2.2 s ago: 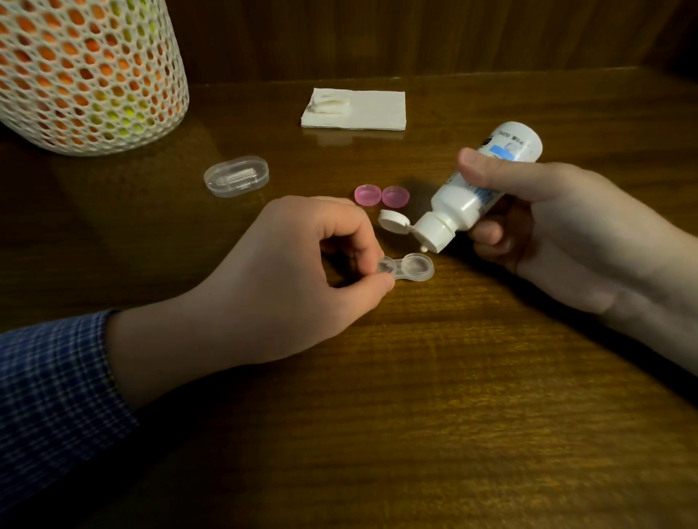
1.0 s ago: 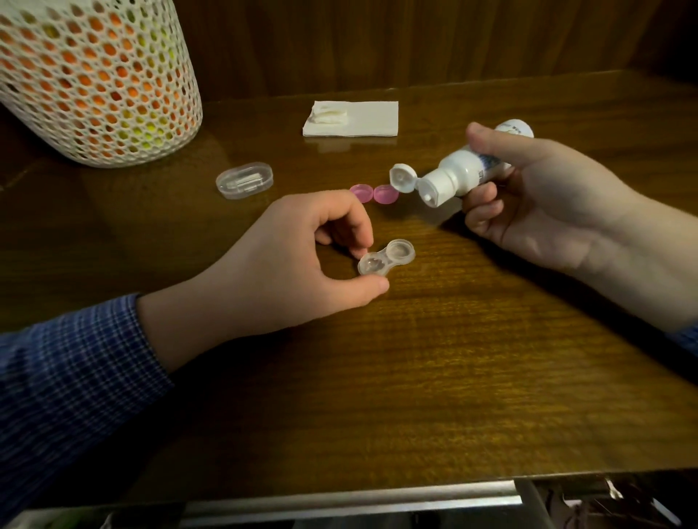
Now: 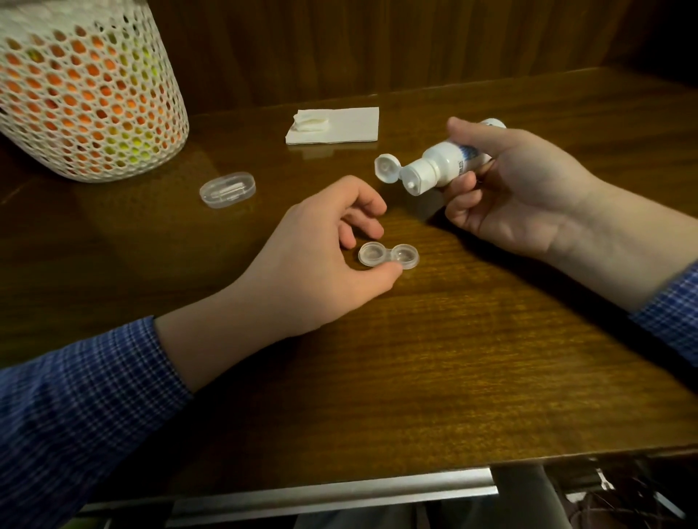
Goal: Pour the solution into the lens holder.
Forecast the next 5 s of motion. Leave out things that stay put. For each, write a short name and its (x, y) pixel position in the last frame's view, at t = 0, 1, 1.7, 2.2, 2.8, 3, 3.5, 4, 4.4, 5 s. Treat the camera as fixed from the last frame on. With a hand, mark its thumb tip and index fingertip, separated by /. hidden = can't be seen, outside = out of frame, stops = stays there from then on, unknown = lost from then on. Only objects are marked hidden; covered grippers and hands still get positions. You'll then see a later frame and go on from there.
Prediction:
white solution bottle: (450, 159) (431, 175) stops
left hand: (404, 269)/(391, 211) (384, 267)/(371, 229) (383, 266)/(371, 231) (383, 266)/(370, 231) stops
right hand: (440, 125)/(437, 147) (395, 159)/(402, 169) (396, 159)/(401, 176) stops

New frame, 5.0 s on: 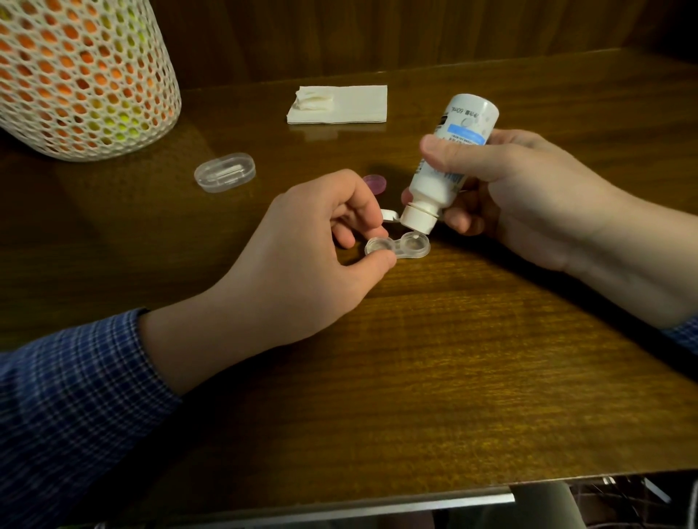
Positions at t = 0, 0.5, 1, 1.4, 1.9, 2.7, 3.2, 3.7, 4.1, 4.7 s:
right hand: (414, 142)/(418, 160) (413, 140)/(417, 160) (433, 114)/(435, 146) (417, 133)/(420, 159) (415, 135)/(417, 159) (420, 128)/(422, 158) (414, 136)/(419, 160) stops

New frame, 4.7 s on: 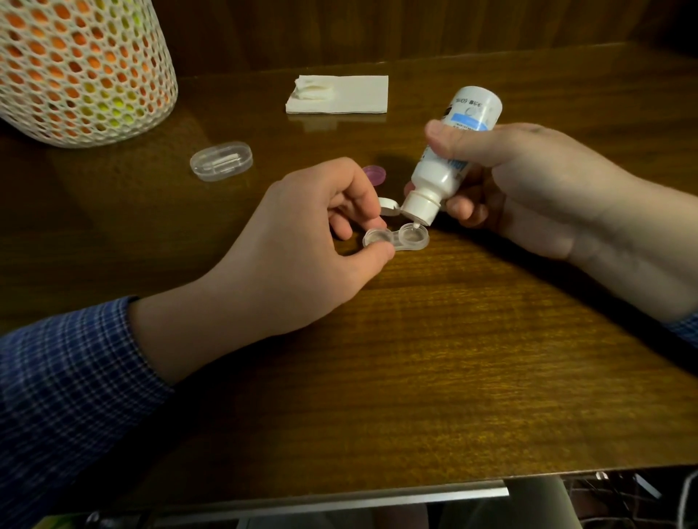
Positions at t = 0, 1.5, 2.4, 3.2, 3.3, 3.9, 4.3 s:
white solution bottle: (452, 153) (479, 118) (508, 36) (480, 70) (483, 81) outside outside
left hand: (394, 251)/(383, 220) (399, 259)/(387, 216) (418, 90)/(394, 0) (426, 103)/(401, 35) (429, 101)/(405, 39) (634, 25)/outside outside
right hand: (416, 124)/(418, 153) (478, 68)/(456, 115) (494, 40)/(434, 105) (415, 146)/(416, 158) (413, 153)/(414, 162) (549, 81)/(576, 52) (670, 104)/outside

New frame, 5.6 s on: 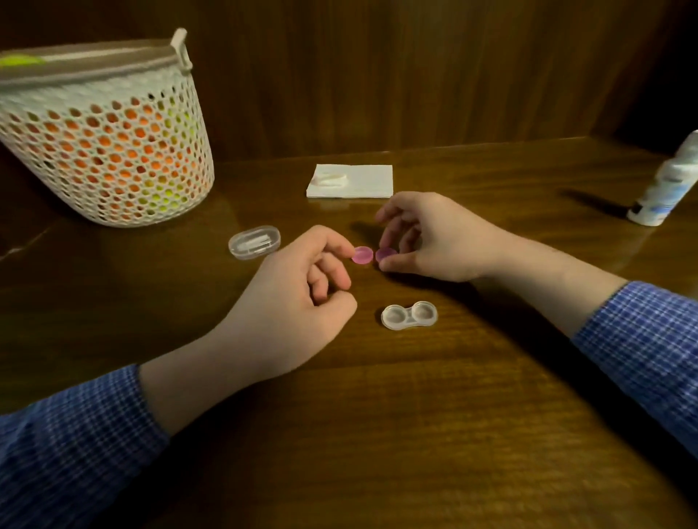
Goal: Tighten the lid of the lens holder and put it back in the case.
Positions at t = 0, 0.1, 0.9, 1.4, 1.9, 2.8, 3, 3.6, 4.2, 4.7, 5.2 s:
pink round lid: (386, 256) (391, 256) (437, 267) (434, 262) (426, 298) (425, 312) stops
left hand: (345, 298)/(358, 257) (346, 305)/(361, 265) (411, 339)/(409, 259) (411, 338)/(407, 260) (410, 331)/(406, 261) stops
right hand: (375, 265)/(369, 219) (383, 266)/(373, 217) (436, 277)/(416, 219) (433, 278)/(425, 254) (428, 315)/(435, 305) (429, 331)/(419, 315) (429, 330)/(420, 315) (429, 329)/(417, 315) (432, 327)/(418, 316) (423, 329)/(417, 299) (428, 329)/(407, 273)

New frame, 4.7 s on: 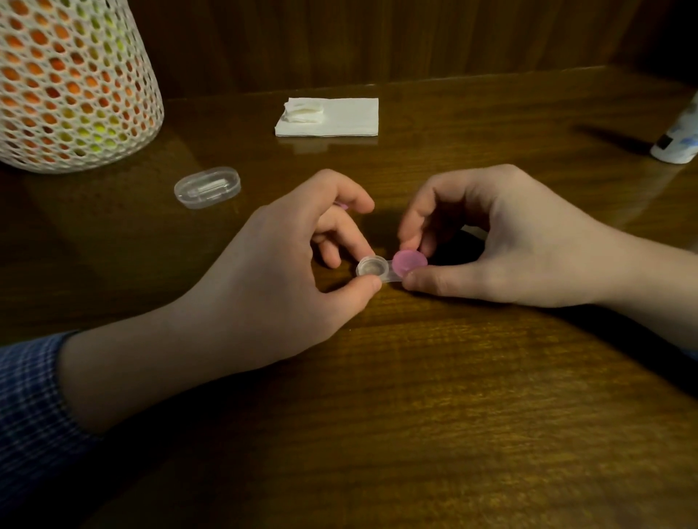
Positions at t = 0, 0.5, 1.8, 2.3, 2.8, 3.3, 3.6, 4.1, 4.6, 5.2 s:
right hand: (406, 285)/(401, 248) (413, 285)/(389, 217) (407, 282)/(387, 218) (404, 291)/(387, 221) (408, 282)/(376, 214) (398, 291)/(380, 227) (409, 280)/(376, 209) (399, 293)/(375, 216) (404, 287)/(373, 205) (396, 294)/(387, 219)

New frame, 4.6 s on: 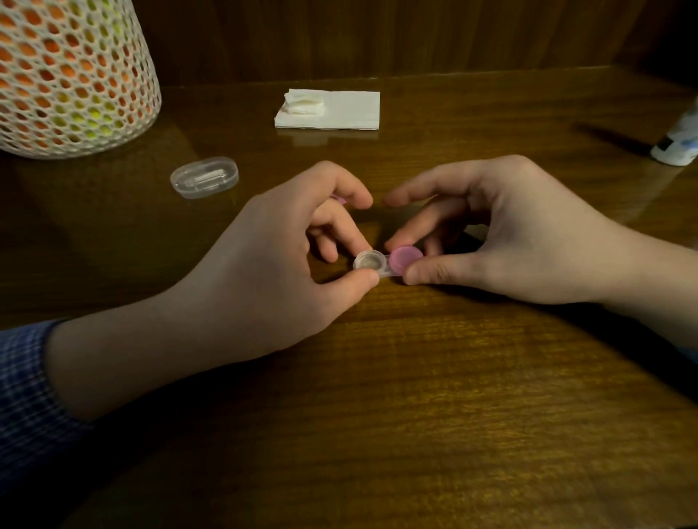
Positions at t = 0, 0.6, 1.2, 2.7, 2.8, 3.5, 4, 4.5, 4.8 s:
clear two-well lens holder: (387, 264) (388, 263) (387, 264) (385, 264) (385, 264) (388, 259) (378, 263) (372, 266) (368, 268)
pink round lid: (406, 260) (405, 258) (405, 259) (403, 261) (402, 261) (404, 249) (375, 247) (362, 251) (349, 260)
left hand: (390, 279)/(382, 201) (389, 273)/(379, 206) (389, 274)/(381, 215) (377, 275)/(373, 219) (377, 274)/(373, 217) (382, 294)/(378, 201) (357, 287)/(372, 203) (370, 280)/(366, 205) (370, 277)/(358, 195)
right hand: (402, 282)/(373, 199) (395, 288)/(387, 213) (398, 287)/(384, 212) (391, 283)/(385, 219) (392, 282)/(386, 220) (405, 269)/(385, 201) (415, 255)/(388, 215) (373, 315)/(357, 204) (364, 295)/(349, 197)

